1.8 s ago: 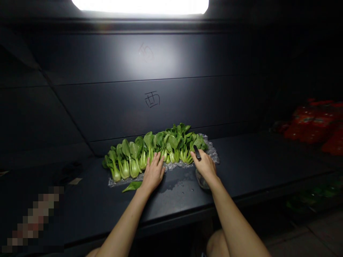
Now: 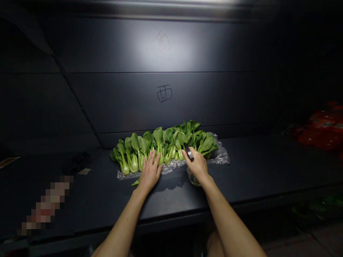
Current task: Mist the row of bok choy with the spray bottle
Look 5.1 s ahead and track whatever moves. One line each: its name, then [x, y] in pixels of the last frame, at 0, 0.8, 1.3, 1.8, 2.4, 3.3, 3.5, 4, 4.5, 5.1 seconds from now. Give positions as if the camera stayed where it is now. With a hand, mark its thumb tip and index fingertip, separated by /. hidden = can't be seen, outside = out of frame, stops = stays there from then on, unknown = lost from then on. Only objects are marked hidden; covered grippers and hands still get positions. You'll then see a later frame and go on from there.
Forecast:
clear spray bottle with black nozzle: [193, 168] [186, 168] [185, 169] [179, 170] [169, 171] [162, 172] [162, 172] [162, 172] [160, 177] [154, 180]
left hand: [160, 165]/[160, 153] [159, 165]/[159, 154] [158, 166]/[158, 155] [152, 164]/[152, 154] [138, 164]/[137, 155] [133, 165]/[132, 157] [134, 164]/[132, 156] [134, 164]/[132, 156] [132, 164]/[128, 156] [121, 169]/[122, 161]
right hand: [183, 151]/[185, 153] [176, 152]/[178, 153] [174, 152]/[177, 153] [167, 155]/[169, 154] [156, 159]/[158, 158] [150, 158]/[153, 161] [150, 159]/[152, 160] [150, 159]/[152, 161] [143, 167]/[145, 166] [134, 174]/[139, 171]

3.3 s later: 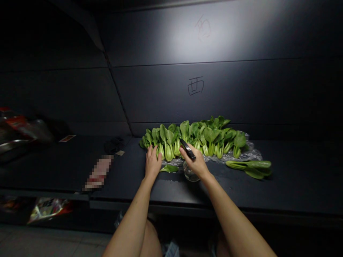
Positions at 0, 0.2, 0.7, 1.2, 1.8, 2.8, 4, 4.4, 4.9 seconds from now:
clear spray bottle with black nozzle: [191, 163] [191, 164] [190, 163] [188, 167] [182, 170] [183, 169] [211, 165] [217, 165] [222, 166]
left hand: [160, 153]/[158, 146] [160, 153]/[158, 145] [160, 153]/[158, 146] [158, 152]/[154, 145] [149, 155]/[149, 148] [151, 153]/[150, 149] [165, 151]/[164, 143] [168, 152]/[167, 145] [171, 153]/[170, 145]
right hand: [180, 149]/[181, 152] [180, 149]/[180, 151] [180, 150]/[179, 152] [173, 156]/[174, 155] [164, 161]/[167, 159] [169, 158]/[171, 157] [202, 146]/[203, 147] [211, 145]/[211, 147] [218, 145]/[217, 148]

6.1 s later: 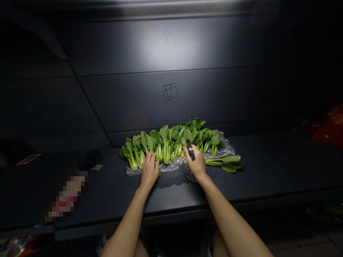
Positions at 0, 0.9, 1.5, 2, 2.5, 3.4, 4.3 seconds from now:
clear spray bottle with black nozzle: [192, 164] [190, 165] [186, 165] [186, 165] [187, 164] [181, 164] [176, 167]
head of bok choy: [226, 163] [226, 163] [226, 163] [226, 163] [226, 163] [228, 160] [214, 142]
left hand: [157, 161]/[157, 153] [157, 161]/[157, 153] [157, 161]/[157, 153] [158, 161]/[158, 153] [168, 162]/[167, 151] [186, 158]/[180, 148] [183, 156]/[181, 151]
right hand: [185, 148]/[185, 148] [180, 149]/[183, 149] [177, 151]/[178, 150] [177, 150]/[177, 151] [176, 151]/[180, 148] [217, 163]/[212, 162] [209, 151]/[207, 148]

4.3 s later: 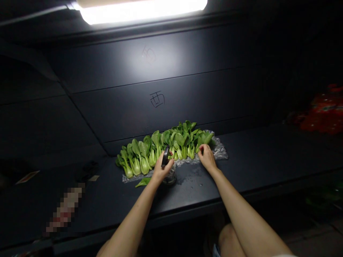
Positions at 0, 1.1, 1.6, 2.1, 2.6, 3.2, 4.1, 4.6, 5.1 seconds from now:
clear spray bottle with black nozzle: [168, 170] [170, 170] [172, 170] [170, 172] [167, 171] [159, 173] [146, 178] [138, 181] [131, 183]
head of bok choy: [204, 142] [208, 142] [207, 141] [207, 141] [208, 142] [209, 141] [211, 144] stops
left hand: [174, 159]/[172, 154] [177, 159]/[178, 156] [179, 162]/[182, 159] [178, 161]/[181, 160] [172, 159]/[173, 158] [163, 158]/[163, 156] [149, 159]/[149, 158] [141, 162]/[142, 160] [134, 166]/[136, 163]
right hand: [200, 151]/[199, 148] [196, 153]/[201, 147] [196, 153]/[200, 146] [197, 152]/[200, 146] [197, 152]/[200, 146] [198, 150]/[203, 146] [185, 150]/[187, 145] [177, 154]/[178, 149] [163, 162]/[162, 163]

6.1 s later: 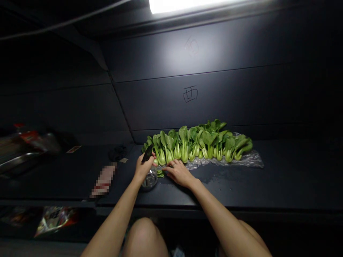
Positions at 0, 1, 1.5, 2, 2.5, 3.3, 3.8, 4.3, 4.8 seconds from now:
clear spray bottle with black nozzle: [148, 171] [149, 169] [146, 170] [156, 171] [171, 171] [186, 166] stops
loose bok choy leaf: [161, 173] [179, 164] [182, 167] [182, 167] [182, 167] hidden hidden hidden hidden
left hand: [154, 157]/[155, 155] [152, 153]/[152, 151] [148, 155]/[147, 153] [159, 157]/[159, 154] [174, 157]/[175, 155] [192, 156]/[185, 147] [184, 168]/[175, 152] [176, 164]/[170, 152] [175, 166]/[161, 147]
right hand: [167, 174]/[163, 169] [184, 161]/[182, 160] [192, 157]/[188, 154] [198, 158]/[195, 154] [204, 158]/[201, 155] [209, 158]/[205, 153] [206, 161]/[203, 153] [207, 168]/[207, 153] [209, 169]/[209, 146]

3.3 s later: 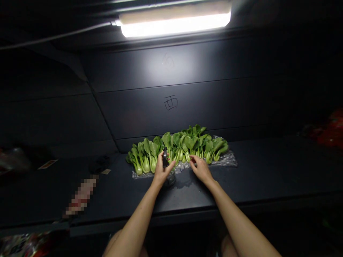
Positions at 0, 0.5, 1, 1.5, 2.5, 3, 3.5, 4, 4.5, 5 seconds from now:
left hand: [174, 161]/[167, 153] [166, 173]/[159, 158] [159, 170]/[153, 159] [156, 172]/[144, 154] [152, 174]/[143, 156] [128, 163]/[138, 184] [128, 158]/[134, 179] [136, 157]/[142, 178] [146, 158]/[153, 166] [166, 167]/[162, 151]
right hand: [191, 162]/[188, 157] [188, 165]/[185, 158] [189, 171]/[189, 157] [189, 172]/[189, 150] [185, 171]/[188, 150] [189, 159]/[187, 169] [197, 151]/[195, 172] [196, 152]/[194, 170] [196, 152]/[184, 171] [198, 151]/[182, 162]

